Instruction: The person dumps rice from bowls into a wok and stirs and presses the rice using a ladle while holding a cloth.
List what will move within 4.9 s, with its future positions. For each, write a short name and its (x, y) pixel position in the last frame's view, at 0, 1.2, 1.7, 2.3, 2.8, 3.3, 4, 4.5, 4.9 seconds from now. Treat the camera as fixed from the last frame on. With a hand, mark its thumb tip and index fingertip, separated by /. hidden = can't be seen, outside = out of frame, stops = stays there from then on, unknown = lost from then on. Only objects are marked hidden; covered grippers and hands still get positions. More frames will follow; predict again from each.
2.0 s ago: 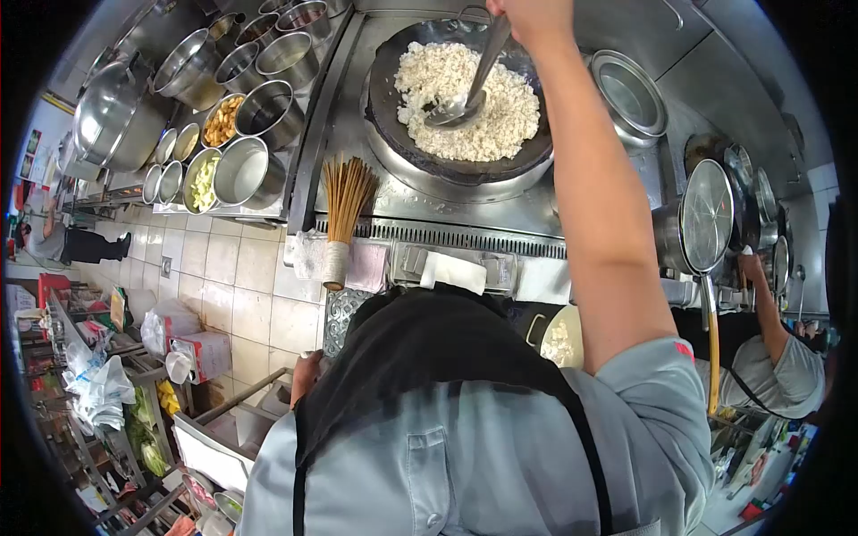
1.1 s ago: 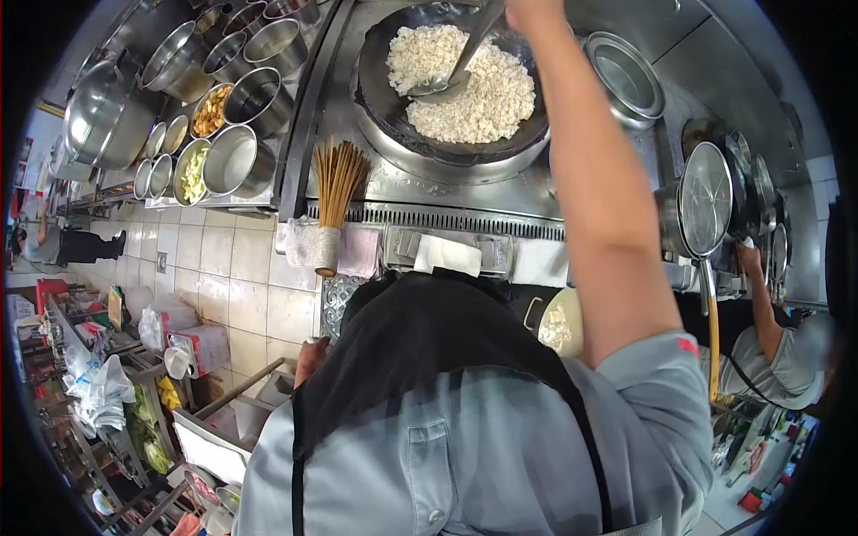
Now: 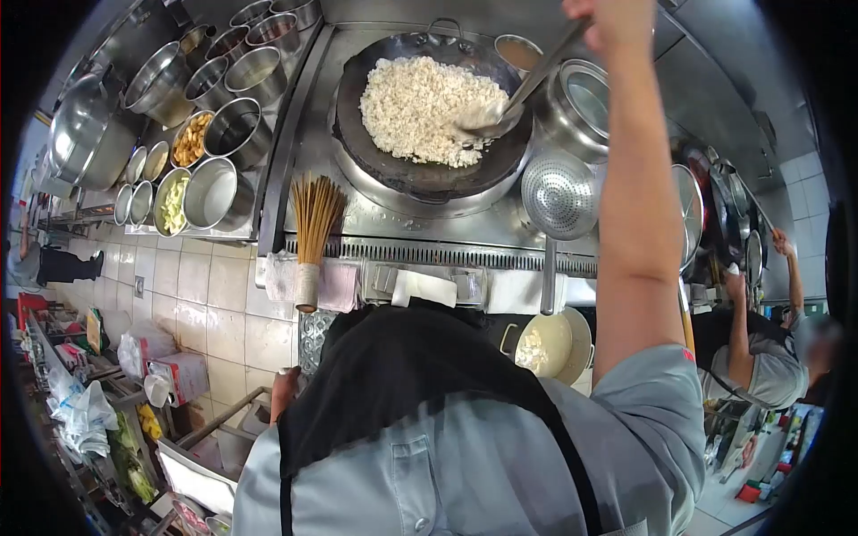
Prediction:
long metal ladle with wooden grip: (517, 96) (428, 106) (529, 115) (464, 87) (439, 80) (471, 165) (508, 267) (501, 260) (482, 196)
black wok: (433, 115) (433, 115) (433, 115) (433, 115) (433, 115) (434, 113) (442, 162) (443, 146) (440, 151)
white cloth: (286, 371) (295, 372) (289, 367) (244, 330) (364, 240) (423, 207) (422, 241) (421, 225) (414, 270)
heap of white rice: (430, 111) (427, 122) (447, 119) (432, 112) (416, 105) (436, 113) (441, 165) (445, 153) (458, 103)
left hand: (300, 373)/(300, 370) (308, 372)/(306, 371) (302, 364)/(306, 369) (219, 315)/(242, 306) (346, 209)/(372, 214) (421, 179)/(432, 184) (418, 210)/(430, 212) (416, 202)/(426, 202) (413, 233)/(420, 229)
right hand: outside outside outside/(583, 16) outside outside (491, 222)/(483, 204) (543, 348)/(539, 301) (539, 343)/(538, 298) (512, 276)/(523, 236)

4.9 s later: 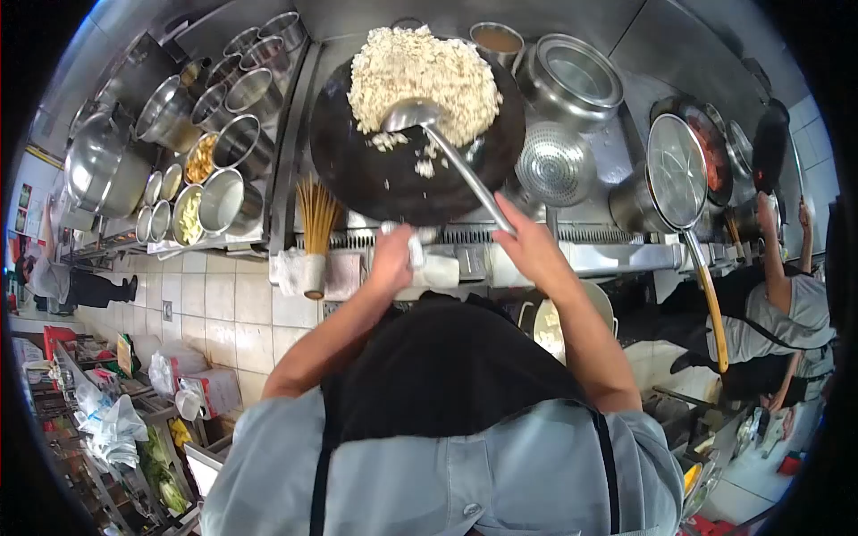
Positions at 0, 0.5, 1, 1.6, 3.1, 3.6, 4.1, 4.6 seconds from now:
long metal ladle with wooden grip: (459, 163) (439, 114) (438, 98) (431, 92) (460, 167) (466, 164) (455, 166) (452, 169)
black wok: (417, 131) (414, 98) (410, 96) (410, 96) (416, 149) (414, 142) (421, 106) (413, 105)
white cloth: (410, 247) (407, 187) (388, 237) (399, 192) (411, 269) (413, 260) (408, 211) (328, 307)
heap of white rice: (424, 84) (418, 117) (416, 120) (419, 122) (432, 103) (423, 108) (418, 113) (418, 113)
left hand: (404, 211)/(411, 208) (402, 168)/(408, 172) (377, 207)/(393, 215) (388, 168)/(405, 173) (403, 224)/(410, 221) (401, 224)/(412, 222) (401, 178)/(413, 192) (308, 276)/(336, 283)
right hand: (501, 237)/(507, 196) (464, 171)/(468, 144) (451, 125)/(451, 113) (440, 132)/(448, 115) (500, 235)/(503, 210) (521, 235)/(516, 209) (515, 231)/(492, 245) (408, 315)/(414, 297)

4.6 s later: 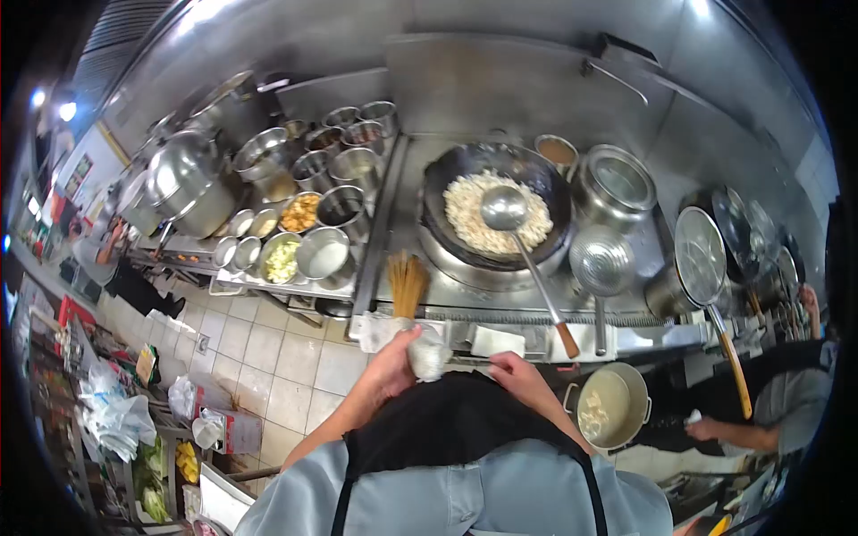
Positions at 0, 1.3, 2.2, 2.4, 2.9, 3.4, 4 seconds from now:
white cloth: (428, 354) (415, 366) (399, 371) (403, 366) (415, 359) (420, 367) (412, 370)
left hand: (417, 325)/(437, 336) (382, 352)/(401, 348) (353, 360)/(370, 347) (354, 361)/(367, 346) (355, 346)/(371, 338) (421, 358)/(419, 341) (413, 328)/(439, 348)
right hand: (490, 371)/(492, 359) (484, 355)/(479, 346) (461, 360)/(459, 354) (481, 344)/(480, 349) (495, 334)/(501, 338) (473, 333)/(455, 339) (455, 369)/(459, 344)

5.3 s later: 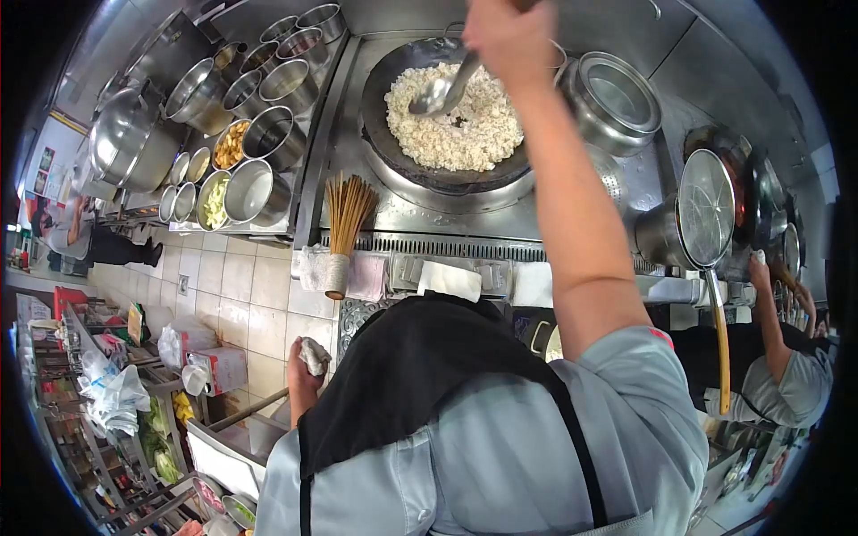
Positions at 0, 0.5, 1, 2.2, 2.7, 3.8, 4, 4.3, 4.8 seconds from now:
long metal ladle with wooden grip: (456, 83) (455, 77) (502, 79) (473, 103) (473, 155) (460, 185) (447, 189) (460, 191) (548, 87)
black wok: (453, 114) (453, 114) (457, 113) (453, 114) (452, 114) (440, 137) (433, 126) (442, 114) (447, 111)
white cloth: (314, 356) (336, 265) (446, 196) (444, 197) (444, 197) (414, 233) (407, 225) (428, 188) (349, 256)
heap of white rice: (453, 118) (456, 111) (455, 105) (447, 105) (443, 115) (406, 124) (386, 107) (409, 126) (411, 111)
left hand: (295, 339)/(306, 343) (319, 239)/(337, 237) (444, 172)/(448, 178) (443, 177)/(447, 179) (442, 177)/(450, 176) (411, 215)/(418, 213) (406, 199)/(413, 198) (425, 166)/(432, 168) (332, 216)/(359, 227)
right hand: outside/(485, 1) outside outside (479, 86)/(497, 91) (499, 251)/(508, 218) (490, 290)/(504, 251) (466, 297)/(481, 268) (483, 263)/(489, 231) outside/(633, 4)

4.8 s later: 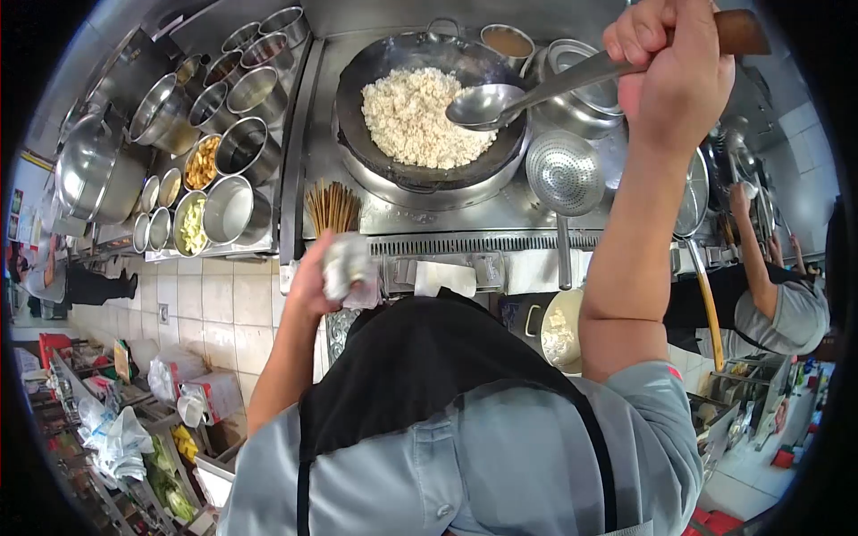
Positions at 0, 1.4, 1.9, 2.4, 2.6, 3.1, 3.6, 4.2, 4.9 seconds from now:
long metal ladle with wooden grip: (550, 88) (462, 69) (409, 44) (400, 92) (464, 83) (467, 174) (480, 259) (466, 266) (473, 167)
black wok: (430, 110) (430, 110) (430, 110) (430, 110) (430, 110) (428, 108) (426, 147) (421, 133) (430, 110)
white cloth: (347, 267) (308, 373) (304, 379) (263, 327) (275, 276) (414, 191) (406, 235) (412, 234) (422, 194)
heap of white rice: (428, 118) (424, 108) (415, 109) (409, 115) (412, 112) (428, 111) (417, 162) (415, 146) (419, 120)
left hand: (325, 228)/(353, 236) (287, 356)/(303, 367) (283, 362)/(298, 373) (240, 311)/(260, 308) (256, 252)/(281, 248) (412, 163)/(421, 172) (405, 201)/(416, 200) (409, 200)/(421, 195) (417, 172)/(423, 178)
right hand: outside/(647, 22) outside outside (400, 17)/(408, 32) outside/(497, 21) (504, 216)/(485, 203) (521, 332)/(520, 291) (513, 356)/(516, 314) (505, 246)/(514, 214)

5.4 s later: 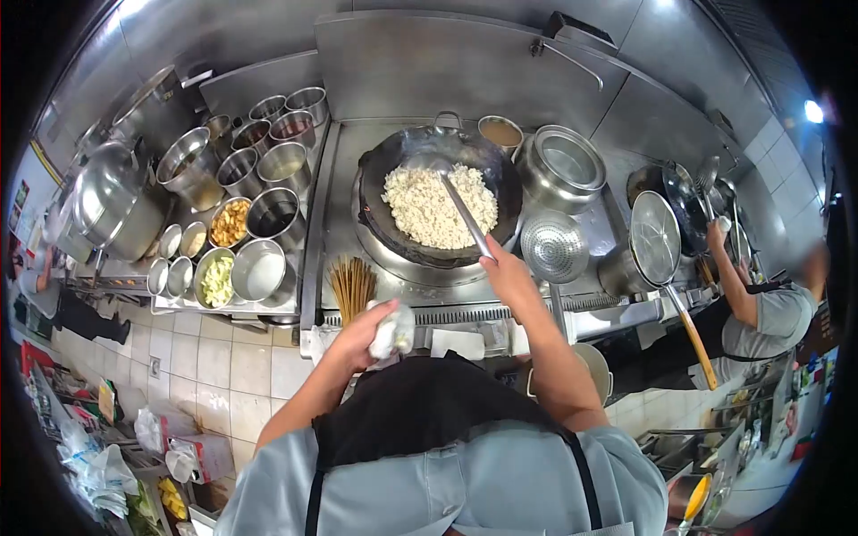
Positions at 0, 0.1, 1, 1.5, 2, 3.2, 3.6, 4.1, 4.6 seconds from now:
long metal ladle with wooden grip: (459, 204) (457, 200) (448, 228) (474, 260) (474, 229) (457, 188) (491, 218) (491, 276) (481, 251)
black wok: (440, 194) (440, 194) (440, 194) (440, 194) (440, 194) (440, 194) (440, 194) (440, 198) (434, 234)
white cloth: (391, 331) (368, 341) (312, 363) (319, 358) (346, 361) (372, 353) (366, 337) (436, 271) (415, 350)
left hand: (393, 296)/(402, 310) (364, 307)/(375, 319) (304, 329)/(320, 330) (313, 326)/(329, 332) (339, 323)/(355, 328) (361, 319)/(378, 323) (355, 306)/(374, 309) (432, 254)/(438, 254) (420, 308)/(428, 304)
right hand: (482, 259)/(488, 234) (476, 258)/(482, 236) (474, 296)/(483, 273) (494, 311)/(501, 292) (494, 277)/(501, 255) (471, 221)/(466, 220) (530, 270)/(525, 244) (516, 334)/(516, 313) (512, 318)/(511, 300)

